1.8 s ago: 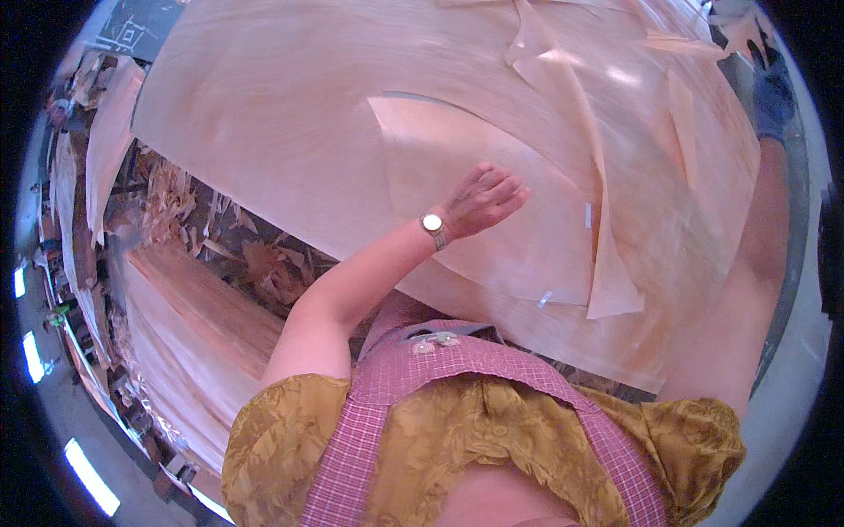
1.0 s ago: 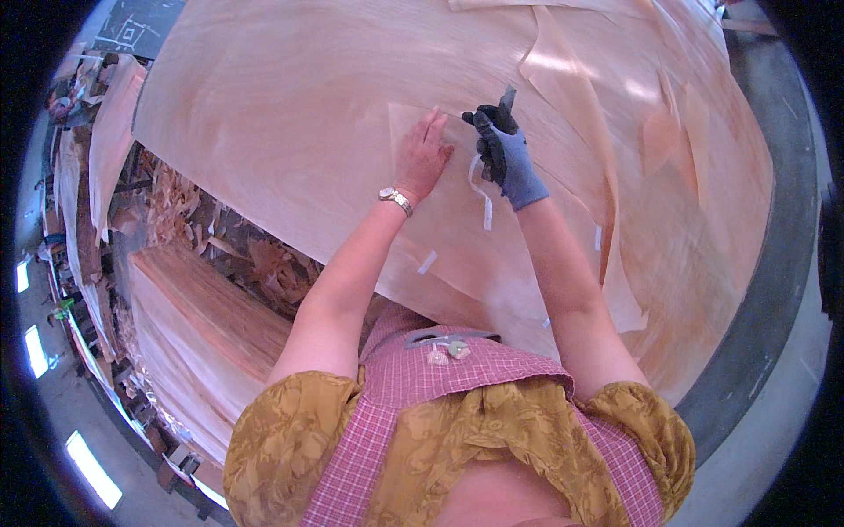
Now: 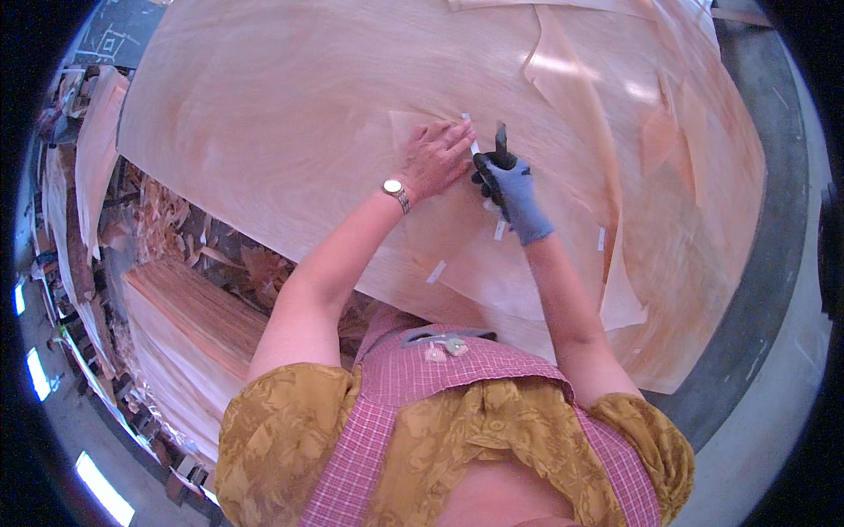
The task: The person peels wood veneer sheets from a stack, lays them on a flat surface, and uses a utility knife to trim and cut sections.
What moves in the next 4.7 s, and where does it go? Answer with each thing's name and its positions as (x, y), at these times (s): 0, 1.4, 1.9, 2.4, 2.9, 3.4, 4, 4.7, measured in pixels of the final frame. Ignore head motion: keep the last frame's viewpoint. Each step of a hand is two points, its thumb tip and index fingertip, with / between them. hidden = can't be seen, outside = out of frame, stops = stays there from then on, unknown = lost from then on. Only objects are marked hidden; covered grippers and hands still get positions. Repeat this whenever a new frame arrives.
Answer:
utility knife: (501, 142) (648, 294) (637, 314) (657, 241) (608, 34) outside (493, 43) outside
large veneer sheet: (356, 138) (440, 100) (438, 109) (437, 95) (402, 128) stops
long curling veneer strip: (578, 92) (578, 92) (578, 92) (578, 92) outside outside (441, 5) outside
white tape strip: (488, 200) (285, 232) (287, 255) (290, 229) (378, 92) (277, 32) (274, 115) (272, 34)
left hand: (465, 158)/(473, 135) (338, 109)/(323, 80) (334, 127)/(319, 95) (360, 103)/(335, 77) (478, 12)/(470, 3) outside (355, 6)/(363, 3) outside
right hand: (479, 156)/(478, 164) (645, 299)/(655, 295) (635, 315)/(646, 309) (655, 241)/(660, 234) (611, 39)/(615, 37) outside (516, 43)/(507, 30) outside

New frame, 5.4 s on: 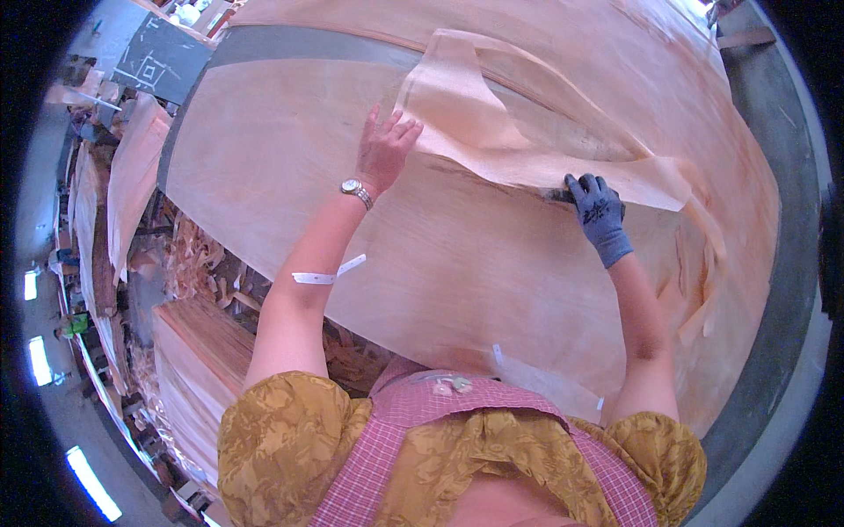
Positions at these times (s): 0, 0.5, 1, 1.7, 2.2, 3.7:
utility knife: (558, 196) (546, 212) (543, 219) (534, 183) (467, 95) (453, 156)
long curling veneer strip: (501, 155) (503, 169) (473, 145) (438, 127) (432, 121) (458, 99)
white tape strip: (330, 275) (321, 279) (301, 256) (298, 266) (338, 244) (319, 237)
left hand: (404, 136)/(419, 127) (396, 145)/(410, 136) (398, 146)/(414, 134) (407, 164)/(417, 143) (432, 129)/(430, 102) (440, 138)/(452, 111)
right hand: (579, 198)/(571, 179) (570, 209)/(563, 193) (566, 222)/(556, 203) (530, 193)/(535, 176) (463, 101)/(472, 106) (459, 172)/(469, 167)

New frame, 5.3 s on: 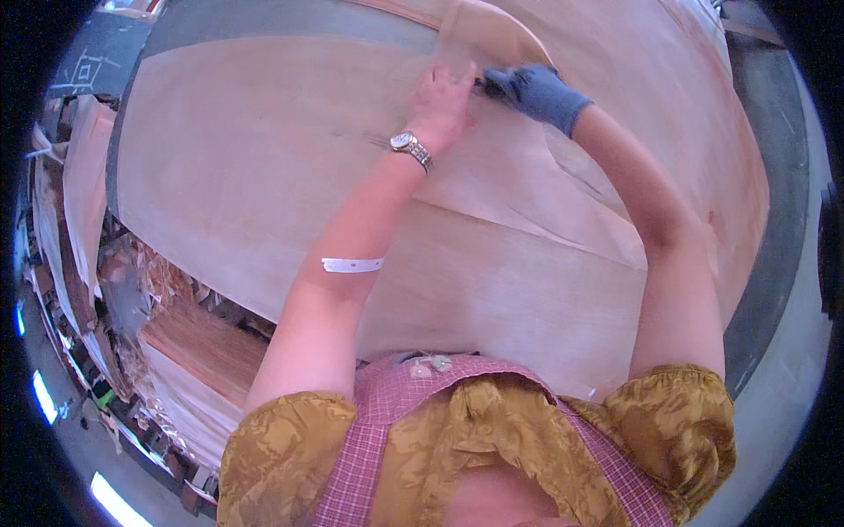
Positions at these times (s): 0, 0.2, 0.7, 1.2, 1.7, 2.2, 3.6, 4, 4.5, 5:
utility knife: (488, 86) (530, 131) (542, 178) (611, 263) (639, 214) (600, 263) (503, 240) (469, 283) (466, 267) (451, 241)
long curling veneer strip: (508, 165) (508, 165) (508, 165) (508, 165) (693, 225) (671, 211) stops
leaf-shaped veneer patch: hidden hidden hidden hidden (540, 196) (540, 196) (519, 184) (514, 187) (513, 186) (505, 185)
triangular veneer offcut: hidden hidden hidden hidden hidden hidden (397, 165) (397, 165) (446, 231) (477, 330)
white tape strip: (352, 265) (351, 258) (369, 278) (352, 279) (347, 270) (344, 272) (361, 258) (366, 240) (371, 236) (395, 274)
left hand: (470, 119)/(475, 69) (459, 117)/(474, 83) (506, 172)/(510, 129) (496, 166)/(500, 124) (496, 161)/(495, 115) (486, 168)/(487, 126) (497, 158)/(494, 124) (490, 149)/(490, 135) stops
right hand: (497, 92)/(494, 84) (542, 147)/(545, 139) (552, 193)/(554, 185) (612, 272)/(615, 263) (645, 225)/(649, 221) (604, 271)/(607, 264) (509, 244)/(518, 224) (483, 276)/(483, 266) (476, 273)/(478, 265) (432, 290)/(436, 248)

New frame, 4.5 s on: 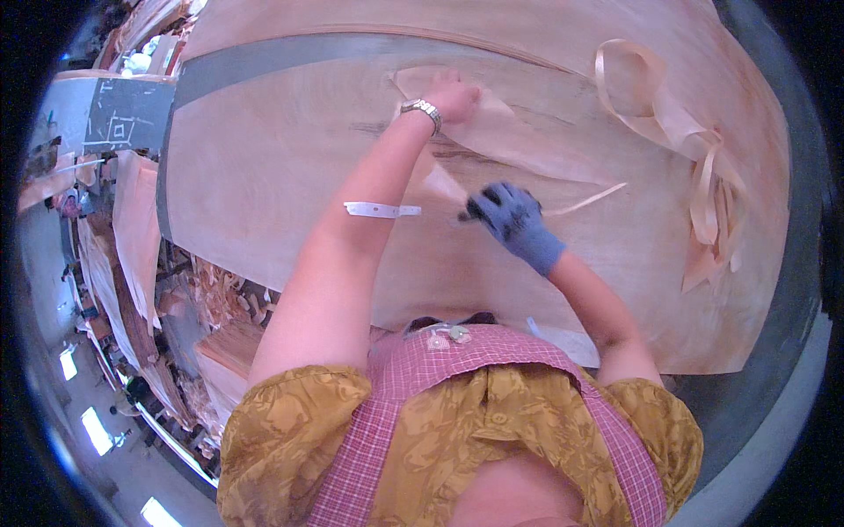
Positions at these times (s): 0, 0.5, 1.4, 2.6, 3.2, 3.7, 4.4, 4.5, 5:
utility knife: (468, 215) (425, 172) (521, 51) (412, 82) (535, 109) (540, 124) (553, 144) (576, 143) (589, 167)
leaf-shaped veneer patch: (498, 132) (493, 133) (484, 119) (473, 122) stops
triangular veneer offcut: (442, 184) (490, 275) stops
white tape strip: (382, 211) (378, 213) (481, 70) hidden (498, 110) (524, 126) (543, 152) (545, 156) (558, 176)
left hand: (469, 106)/(471, 101) (467, 105)/(472, 100) (472, 112)/(451, 75) (413, 121)/(400, 93) (443, 113)/(441, 85) (498, 137)/(508, 113) (524, 157)/(540, 134) stops
right hand: (480, 219)/(480, 211) (418, 224)/(414, 183) (496, 75)/(493, 79) (414, 94)/(432, 86) (511, 121)/(512, 124) (542, 137)/(549, 138) (555, 153)/(563, 156) (559, 158)/(567, 160) (573, 178)/(579, 184)

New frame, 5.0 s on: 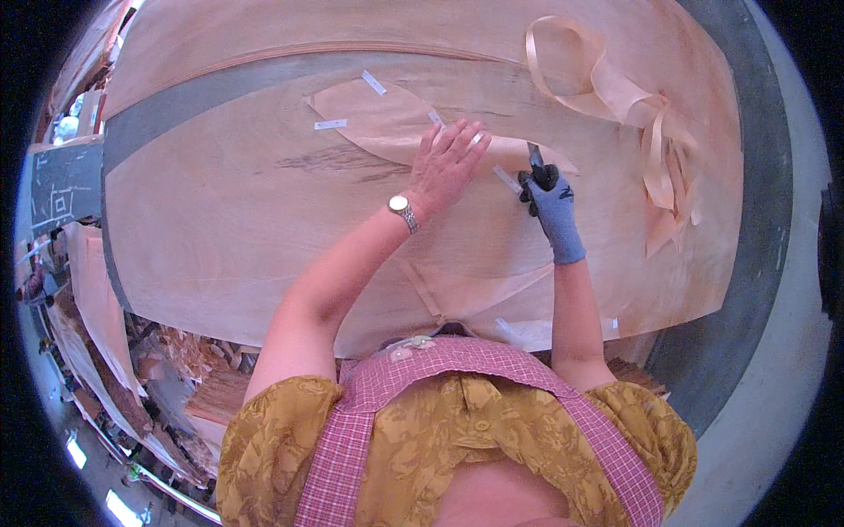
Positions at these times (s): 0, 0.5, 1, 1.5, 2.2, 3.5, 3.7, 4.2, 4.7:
utility knife: (537, 162) (538, 181) (509, 193) (524, 192) (526, 188) (554, 183) (555, 179) (546, 176) (543, 145)
left hand: (473, 166)/(489, 138) (476, 194)/(488, 159) (486, 208)/(493, 160) (488, 211)/(490, 159) unknown
right hand: (522, 176)/(528, 180) (531, 192)/(540, 183) (512, 213)/(518, 193) (516, 207)/(525, 190) (515, 204)/(530, 189) (531, 188)/(528, 186) (532, 185)/(525, 183) (529, 180)/(516, 171) (526, 154)/(523, 143)

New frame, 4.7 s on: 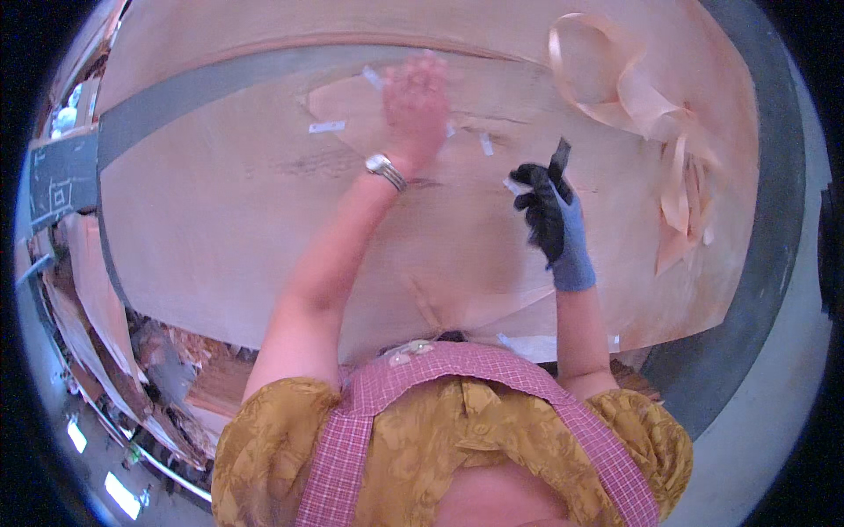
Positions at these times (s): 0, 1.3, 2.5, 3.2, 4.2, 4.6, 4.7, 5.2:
utility knife: (561, 158) (500, 128) (764, 148) hidden (349, 152) (598, 425) (537, 437) (373, 472)
large veneer sheet: (435, 217) (466, 257) (446, 254) (471, 239) (351, 307) (330, 310) (340, 312) (445, 375)
small rectangular veneer scrap: hidden hidden (327, 154) hidden (310, 170) (581, 420) (541, 438) hidden
left hand: (445, 103)/(446, 70) (457, 288)/(465, 276) (450, 193)/(444, 193) (342, 140)/(315, 82) (303, 305)/(306, 291) (259, 254)/(264, 249) (271, 253)/(271, 255) (285, 351)/(306, 358)
right hand: (542, 167)/(538, 153) (507, 167)/(496, 133) (751, 134)/(744, 119) (669, 289)/(668, 286) (352, 170)/(361, 136) (574, 400)/(559, 395) (521, 429)/(520, 424) (370, 470)/(376, 471)

